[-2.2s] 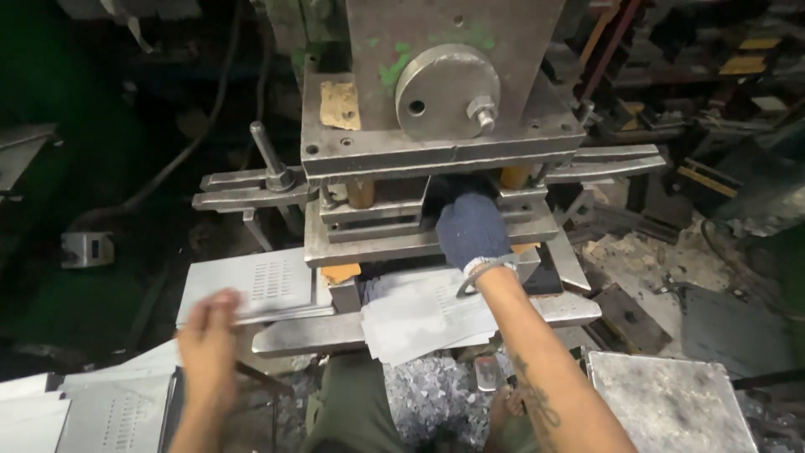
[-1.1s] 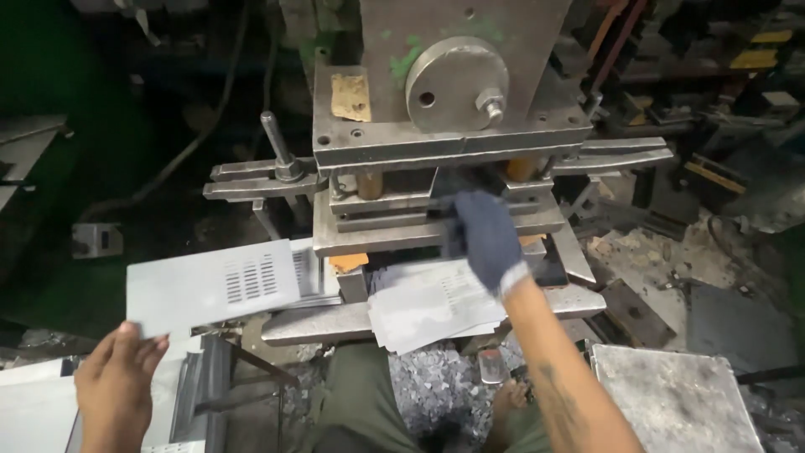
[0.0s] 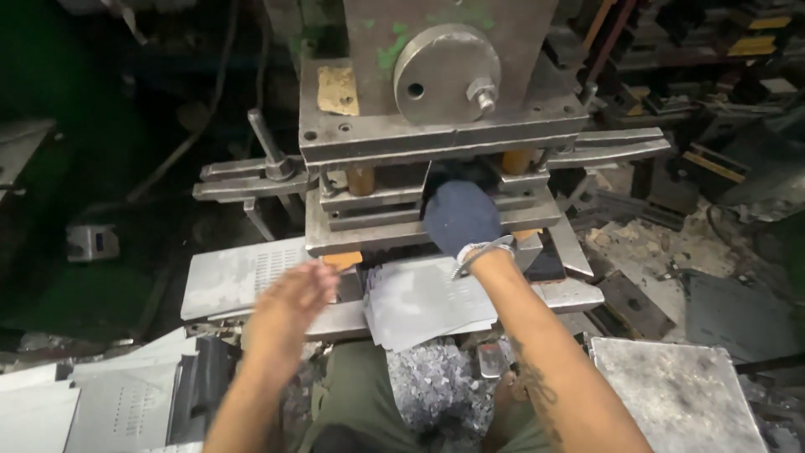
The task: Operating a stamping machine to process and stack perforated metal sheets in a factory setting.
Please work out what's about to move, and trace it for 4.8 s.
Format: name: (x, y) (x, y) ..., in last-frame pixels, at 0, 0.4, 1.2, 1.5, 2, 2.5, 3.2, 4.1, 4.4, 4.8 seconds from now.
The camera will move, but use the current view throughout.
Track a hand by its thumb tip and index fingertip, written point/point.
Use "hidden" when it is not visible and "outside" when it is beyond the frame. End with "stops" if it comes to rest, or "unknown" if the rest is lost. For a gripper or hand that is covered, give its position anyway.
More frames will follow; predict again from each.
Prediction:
perforated grey metal sheet: (443, 189) (445, 187) (442, 189) (443, 286) (436, 300) stops
left hand: (303, 268)/(317, 264) (195, 302)/(185, 308) (172, 307)/(176, 313) (181, 310)/(179, 325) (417, 363)/(430, 365) (412, 339)/(426, 340) (360, 311)/(379, 314) (321, 276)/(340, 283) (308, 265)/(328, 276) (214, 310)/(185, 319)
right hand: (437, 201)/(445, 208) (444, 202)/(450, 209) (447, 212)/(448, 222) (476, 310)/(459, 318) (434, 332)/(443, 315) (422, 348)/(428, 319) (414, 341)/(423, 322) unknown

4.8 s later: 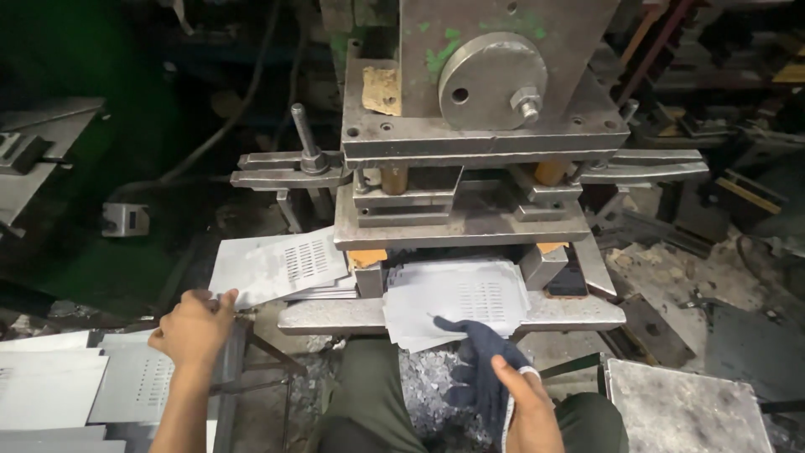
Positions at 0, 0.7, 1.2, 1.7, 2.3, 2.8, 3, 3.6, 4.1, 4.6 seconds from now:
perforated grey metal sheet: (279, 268) (255, 275) (392, 263) (480, 195) (481, 190) (478, 191) (477, 190) (475, 196) (477, 190) (459, 300)
left hand: (234, 294)/(206, 300) (189, 304)/(203, 312) (292, 297)/(298, 296) (392, 264)/(414, 261) (356, 384)/(367, 384) (370, 389)/(380, 388) (368, 387)/(377, 388) (345, 379)/(356, 376) (271, 329)/(286, 329) (227, 310)/(236, 308)
right hand: (500, 356)/(478, 339) (480, 357)/(457, 342) (432, 386)/(438, 342) (463, 217)/(471, 223) (481, 218)/(482, 217) (476, 226)/(475, 218) (476, 225)/(477, 218) (477, 231)/(483, 230) (492, 229)/(479, 217) (492, 352)/(485, 337)

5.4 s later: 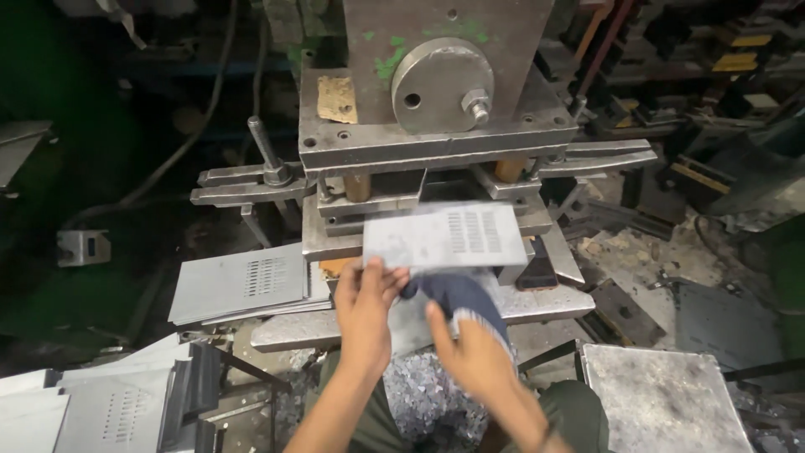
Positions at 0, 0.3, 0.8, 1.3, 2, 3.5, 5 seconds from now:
perforated grey metal sheet: (443, 239) (445, 192) (447, 189) (445, 195) (437, 200) (423, 305) (423, 305)
perforated grey metal sheet: (240, 283) (240, 283) (240, 283) (244, 281) (243, 307) (216, 330) (435, 236)
left hand: (373, 262)/(378, 262) (367, 268)/(390, 260) (198, 312)/(205, 307) (193, 296)/(175, 303) (173, 369)/(183, 368) (162, 402)/(162, 398) (361, 268)/(372, 268)
right hand: (430, 305)/(431, 290) (431, 214)/(441, 222) (439, 209)/(449, 214) (436, 213)/(449, 222) (462, 228)/(446, 225) (576, 244)/(584, 252) (432, 320)/(453, 353)

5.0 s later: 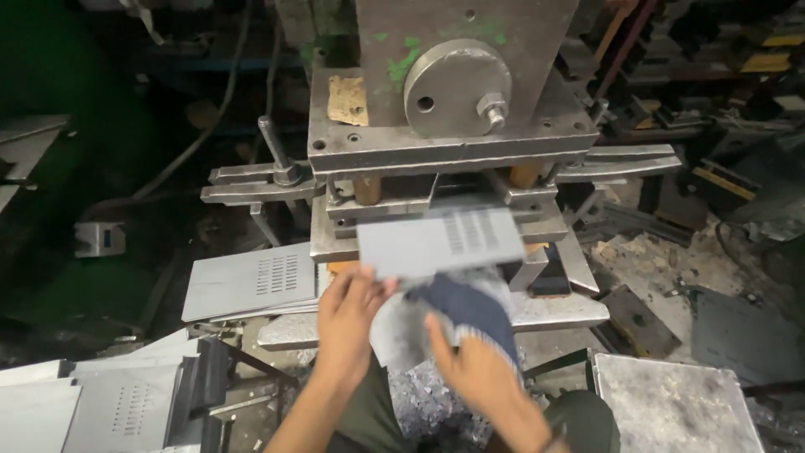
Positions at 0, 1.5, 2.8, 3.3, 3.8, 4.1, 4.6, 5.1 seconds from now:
perforated grey metal sheet: (439, 243) (448, 202) (440, 233) (413, 306) stops
perforated grey metal sheet: (252, 281) (252, 281) (252, 281) (252, 281) (252, 281) (252, 281) (252, 281) (159, 284)
left hand: (362, 273)/(374, 273) (315, 390)/(324, 386) (309, 401)/(319, 397) (437, 390)/(436, 381) (458, 370)/(449, 321) (409, 370)/(421, 342) (210, 278)/(161, 276) (96, 299)/(111, 300)
right hand: (433, 327)/(453, 361) (443, 221)/(458, 230) (484, 271)/(465, 257) (488, 332)/(462, 342) (472, 344)/(438, 351) (434, 326)/(432, 294) (459, 314)/(435, 315) (456, 353)/(443, 341)

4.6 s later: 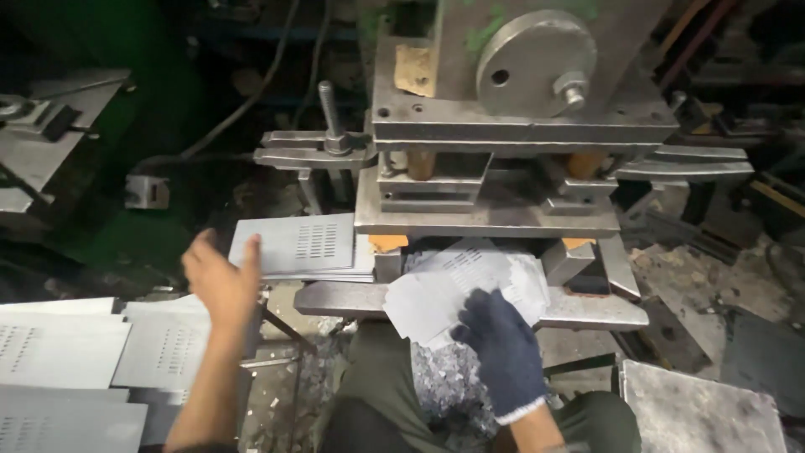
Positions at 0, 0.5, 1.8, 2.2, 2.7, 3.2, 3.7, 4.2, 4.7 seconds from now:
perforated grey metal sheet: (293, 244) (225, 241) (528, 205) (495, 202) (503, 178) (503, 175) (504, 178) (497, 189) (485, 256)
perforated grey metal sheet: hidden (305, 245) (305, 245) (305, 245) (305, 245) (305, 245) (323, 244) (310, 252) (286, 282)
left hand: (256, 242)/(211, 236) (150, 252)/(163, 254) (329, 323)/(341, 319) (319, 360)/(327, 359) (229, 266)/(238, 262) (242, 242)/(228, 245) (260, 252)/(257, 255) (223, 258)/(229, 259) (189, 320)/(200, 319)
right hand: (498, 302)/(471, 300) (491, 340)/(477, 327) (516, 222)/(500, 218) (506, 232)/(499, 213) (484, 200)/(499, 210) (496, 205)/(505, 209) (494, 205)/(506, 209) (499, 205)/(504, 208) (499, 300)/(492, 289)

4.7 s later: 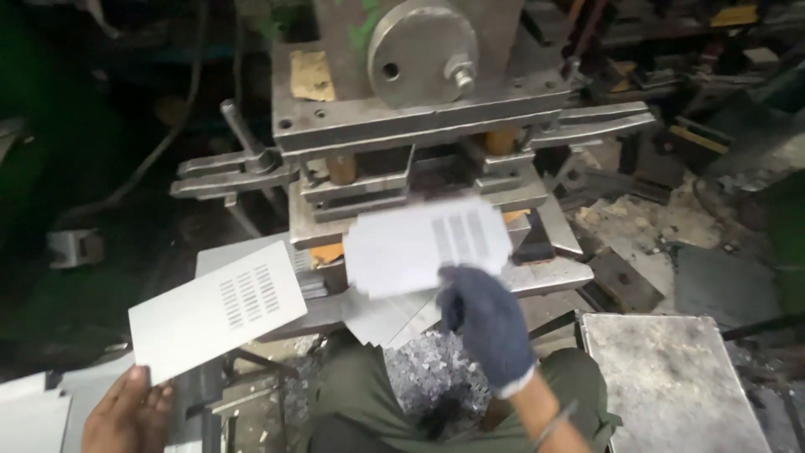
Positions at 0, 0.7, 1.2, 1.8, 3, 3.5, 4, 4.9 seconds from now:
perforated grey metal sheet: (428, 244) (414, 289) (414, 289) (414, 289) hidden hidden hidden hidden
perforated grey metal sheet: (219, 311) (428, 186) (439, 168) (424, 173) (433, 273) (413, 287) stops
perforated grey metal sheet: (239, 255) (239, 255) (239, 255) (239, 255) (301, 280) (429, 189) (433, 168) (430, 172)
left hand: (136, 368)/(151, 365) (351, 217)/(369, 223) (201, 302)/(211, 296) (181, 296)/(180, 311) (211, 324)/(221, 322) (348, 239)/(372, 234) (190, 295)/(189, 290) (204, 290)/(197, 299)
right hand: (446, 285)/(439, 275) (437, 205)/(437, 201) (434, 182)/(439, 186) (424, 189)/(432, 188) (456, 298)/(440, 303) (432, 200)/(435, 197) (433, 196)/(443, 202) (442, 193)/(444, 193)

